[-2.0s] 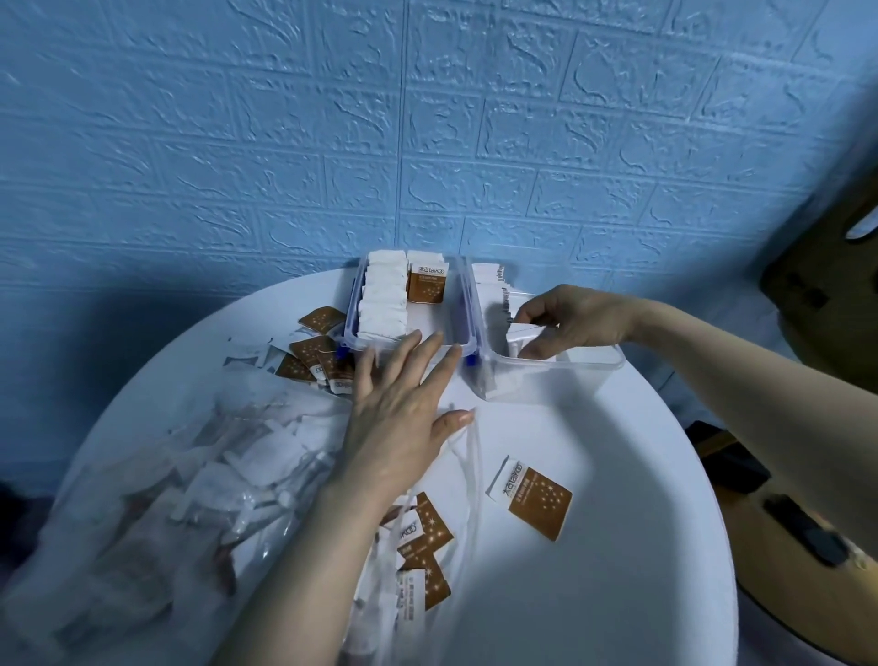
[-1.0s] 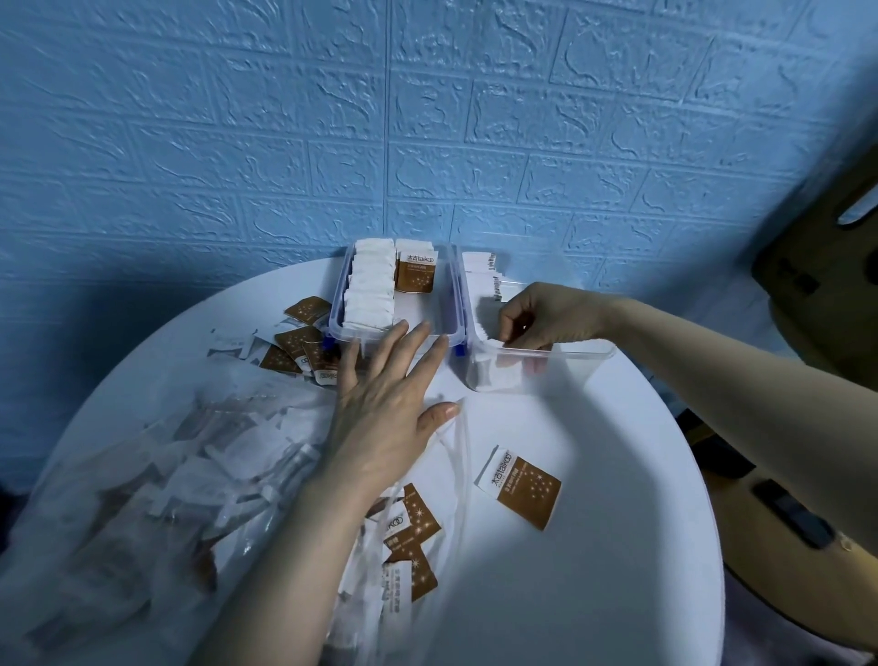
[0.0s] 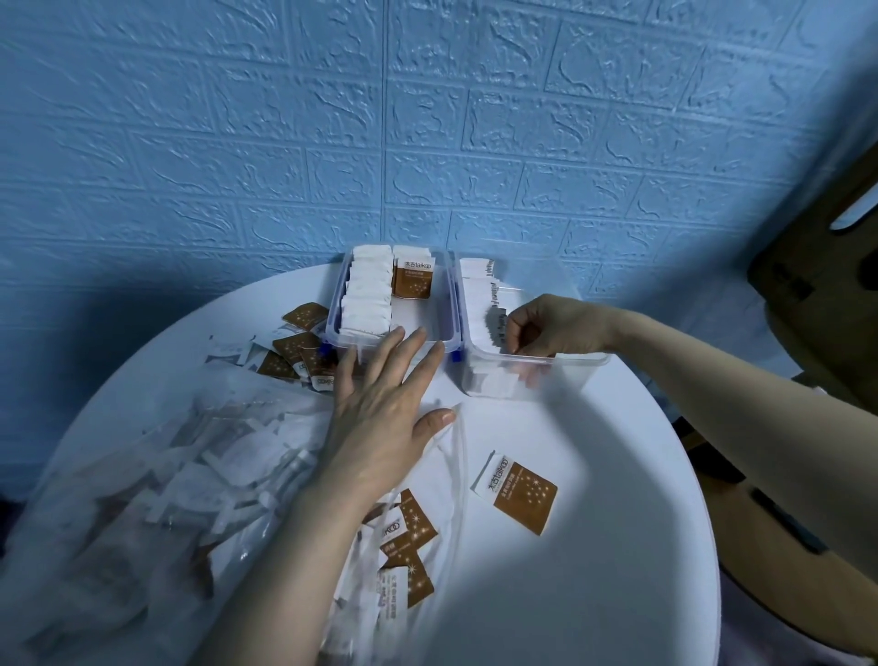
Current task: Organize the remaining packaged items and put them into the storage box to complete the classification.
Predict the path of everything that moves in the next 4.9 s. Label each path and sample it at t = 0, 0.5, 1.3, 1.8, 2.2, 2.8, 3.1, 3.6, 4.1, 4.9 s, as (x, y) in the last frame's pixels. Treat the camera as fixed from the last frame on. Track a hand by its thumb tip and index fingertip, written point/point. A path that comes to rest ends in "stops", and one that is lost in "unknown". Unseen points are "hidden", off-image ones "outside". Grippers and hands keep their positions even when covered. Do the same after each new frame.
clear plastic bag of packets: (206, 503) (206, 503) (206, 503) (206, 503) (206, 503) (206, 503) (206, 503) (206, 503) (266, 516) (273, 533)
left hand: (453, 400)/(436, 342) (451, 404)/(440, 336) (448, 408)/(436, 341) (452, 400)/(438, 329) (450, 401)/(439, 329) (451, 400)/(439, 329) (421, 438)/(415, 365) (202, 532)/(139, 458) (160, 499)/(81, 402) (143, 445)/(130, 489)
right hand: (511, 372)/(519, 359) (477, 345)/(511, 343) (517, 360)/(521, 356) (535, 353)/(516, 335) (518, 328)/(486, 307) (518, 351)/(506, 362) (519, 341)/(494, 325) (390, 616)/(392, 528) (405, 606)/(392, 531) (399, 610)/(389, 537)

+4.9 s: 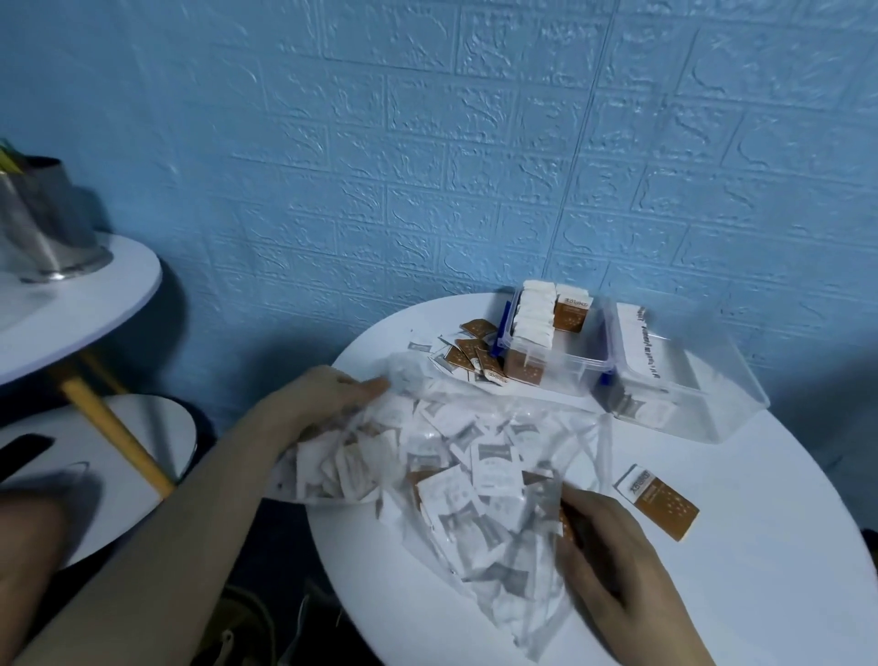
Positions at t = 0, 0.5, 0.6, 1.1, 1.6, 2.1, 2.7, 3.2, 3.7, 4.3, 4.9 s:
clear plastic bag of packets: (439, 481) (456, 446) (479, 431) (449, 466) (446, 461) (449, 450) (449, 457) (459, 462) (516, 392) (480, 474) (524, 396)
left hand: (388, 383)/(367, 413) (405, 293)/(410, 297) (440, 258)/(450, 256) (379, 336)/(355, 375) (398, 369)/(386, 346) (391, 308)/(420, 247) (387, 296)/(365, 322) (383, 375)/(381, 371) (480, 236)/(493, 207) (411, 515)/(412, 390) (496, 334)/(506, 272)
right hand: (557, 539)/(550, 489) (577, 531)/(579, 471) (591, 520)/(595, 459) (542, 550)/(569, 453) (547, 547)/(564, 462) (544, 543)/(568, 458) (547, 548)/(575, 458) (548, 553)/(584, 457) (565, 529)/(616, 449) (551, 557)/(596, 450) (554, 554)/(593, 453)

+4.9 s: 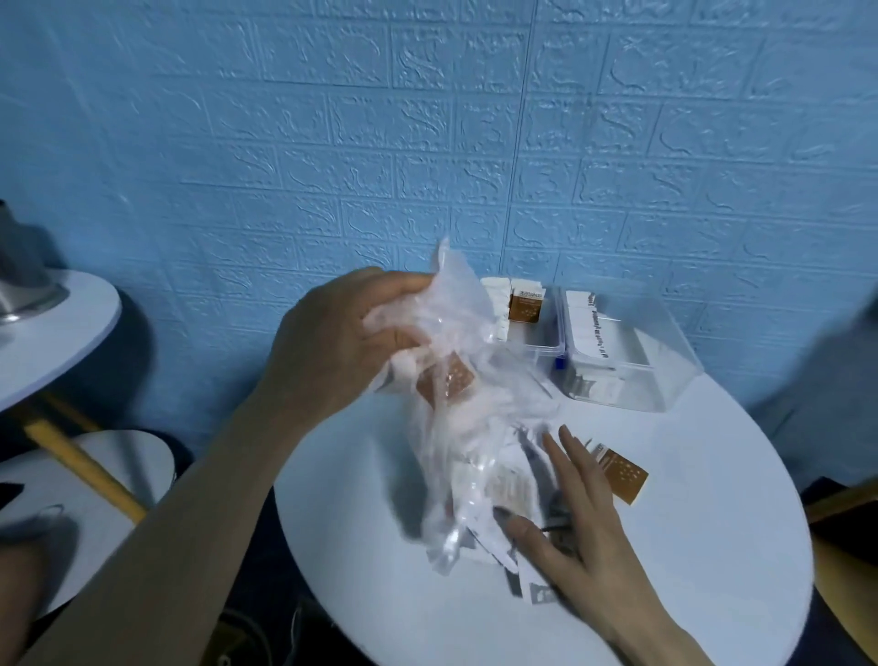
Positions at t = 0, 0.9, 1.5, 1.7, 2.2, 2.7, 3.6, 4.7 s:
clear plastic bag of packets: (460, 384) (388, 435) (403, 434) (392, 425) (381, 455) stops
stack of white sugar packets: hidden hidden hidden hidden hidden (487, 515) (512, 539) (511, 593)
brown and white sugar packet: hidden (462, 498) (490, 527) stops
left hand: (433, 331)/(437, 274) (380, 457)/(351, 375) (367, 425)/(327, 365) (405, 460)/(386, 409) (488, 518)/(467, 476) (505, 541)/(489, 509) (514, 537)/(520, 546) (515, 601)/(516, 569)
right hand: (509, 527)/(541, 432) (474, 582)/(478, 486) (558, 524)/(560, 452) (597, 566)/(599, 511) (570, 615)/(596, 567) (546, 580)/(557, 530) (575, 552)/(587, 563) (553, 583)/(540, 589)

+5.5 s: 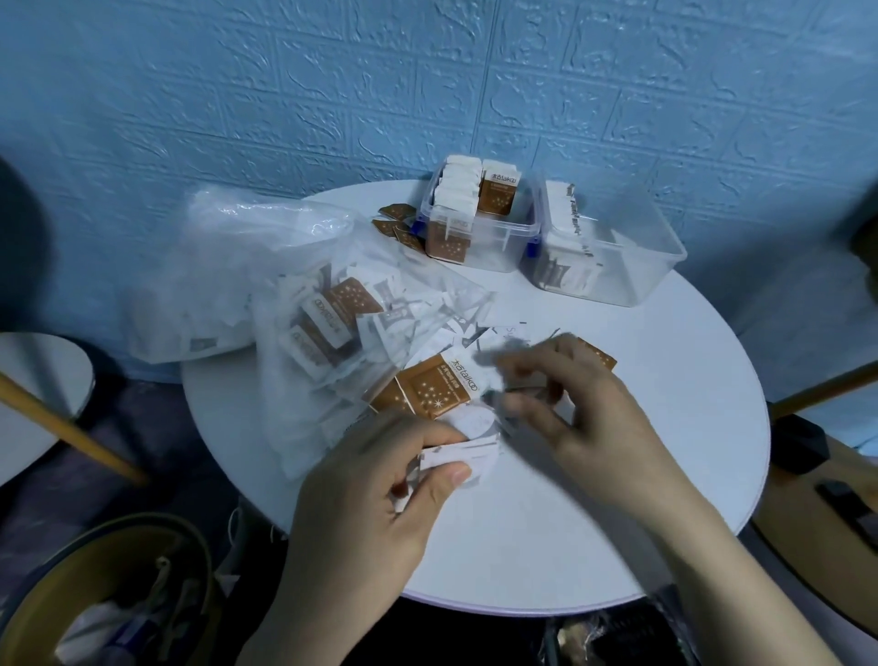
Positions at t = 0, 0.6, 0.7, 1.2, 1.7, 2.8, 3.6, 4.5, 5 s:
stack of white sugar packets: (460, 460) (461, 451) (464, 454) (463, 467) (465, 470) (480, 464) (491, 465) stops
brown and white sugar packet: (440, 383) (440, 383) (440, 383) (440, 383) (452, 385) (515, 347) stops
white sugar packet: (519, 378) (552, 377) (533, 440) hidden hidden hidden hidden hidden hidden
left hand: (470, 467)/(470, 446) (466, 470)/(466, 444) (485, 467)/(471, 439) (466, 492)/(469, 451) (470, 502)/(474, 455) (473, 520)/(482, 410) (504, 489)/(501, 431) (507, 505)/(497, 418) (499, 505)/(494, 406)
right hand: (498, 400)/(486, 365) (564, 367)/(588, 399) (548, 430)/(565, 445) (488, 404)/(472, 382) (452, 424)/(453, 365) (508, 430)/(529, 418) (535, 396)/(516, 373) (486, 386)/(482, 322) (483, 408)/(501, 349)

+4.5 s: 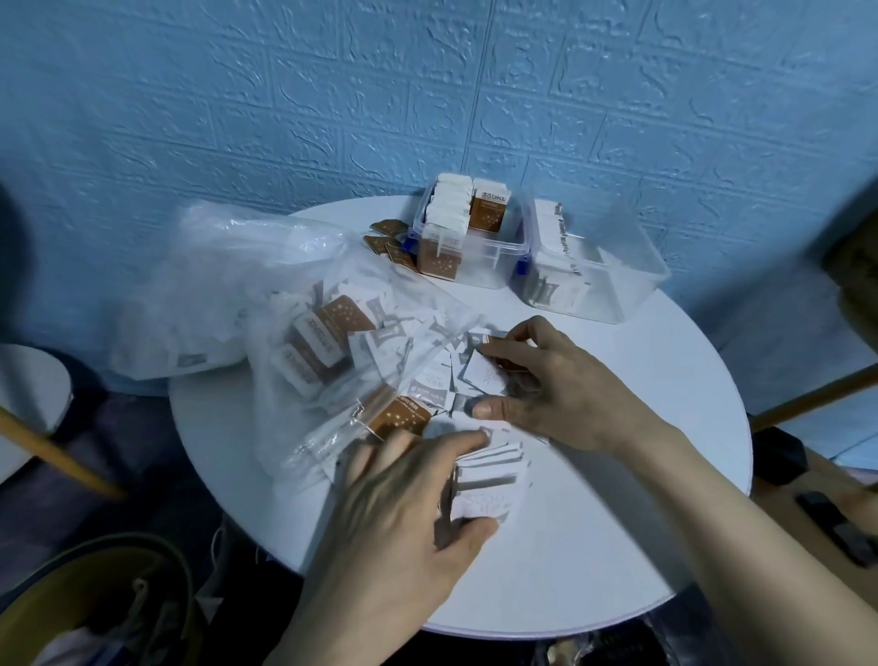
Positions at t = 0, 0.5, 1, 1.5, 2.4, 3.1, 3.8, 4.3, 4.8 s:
stack of white sugar packets: (487, 481) (488, 480) (488, 478) (488, 480) (493, 489) (492, 489) (487, 486) (496, 471) (521, 457)
brown and white sugar packet: (510, 372) (510, 372) (510, 372) (510, 372) (527, 372) (541, 370) (555, 368) stops
white sugar packet: (484, 373) (489, 383) (488, 419) (500, 430) hidden hidden hidden hidden hidden
white sugar packet: hidden hidden hidden hidden (475, 395) (475, 389) (559, 402) (519, 428) hidden
left hand: (500, 525)/(490, 437) (492, 525)/(487, 425) (492, 528)/(487, 435) (494, 519)/(484, 450) (505, 520)/(484, 480) (499, 519)/(482, 481) (501, 515)/(481, 481) (500, 489)/(494, 450) (525, 439)/(508, 397)
right hand: (479, 404)/(474, 339) (475, 426)/(492, 367) (480, 417)/(501, 404) (508, 424)/(534, 421) (534, 368)/(534, 345) (469, 400)/(487, 370) (561, 400)/(564, 402) (546, 422)/(505, 408) (550, 460)/(522, 432)

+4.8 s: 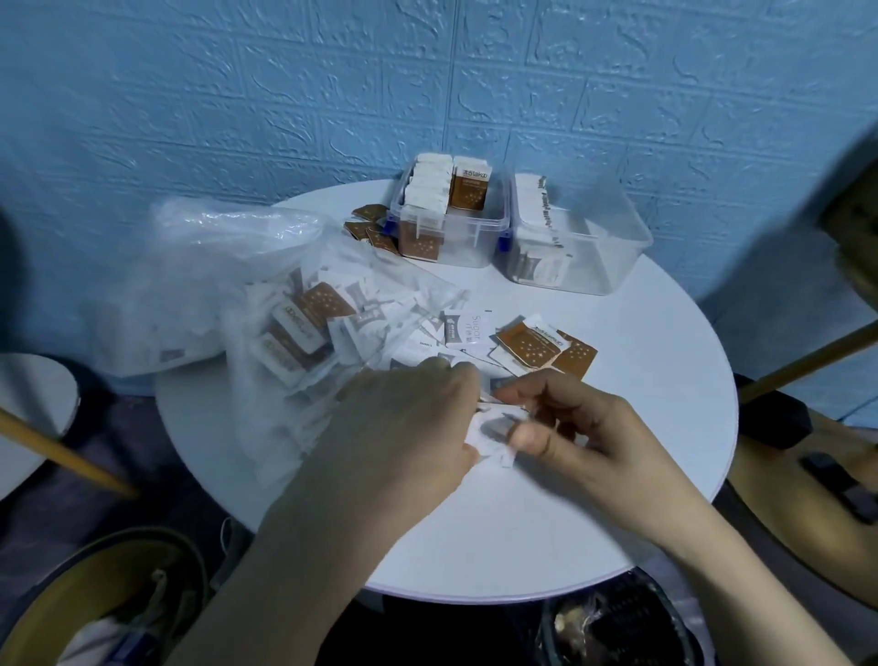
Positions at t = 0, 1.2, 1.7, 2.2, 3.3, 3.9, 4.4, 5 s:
left hand: (500, 411)/(483, 371) (503, 464)/(488, 417) (503, 472)/(491, 418) (492, 468)/(493, 404) (509, 468)/(473, 355) (513, 468)/(473, 354) (508, 468)/(474, 360) (508, 445)/(486, 337)
right hand: (515, 428)/(495, 404) (514, 436)/(508, 399) (542, 435)/(531, 430) (511, 446)/(524, 404) (506, 458)/(498, 401) (521, 455)/(529, 380) (519, 457)/(529, 375) (507, 459)/(511, 402)

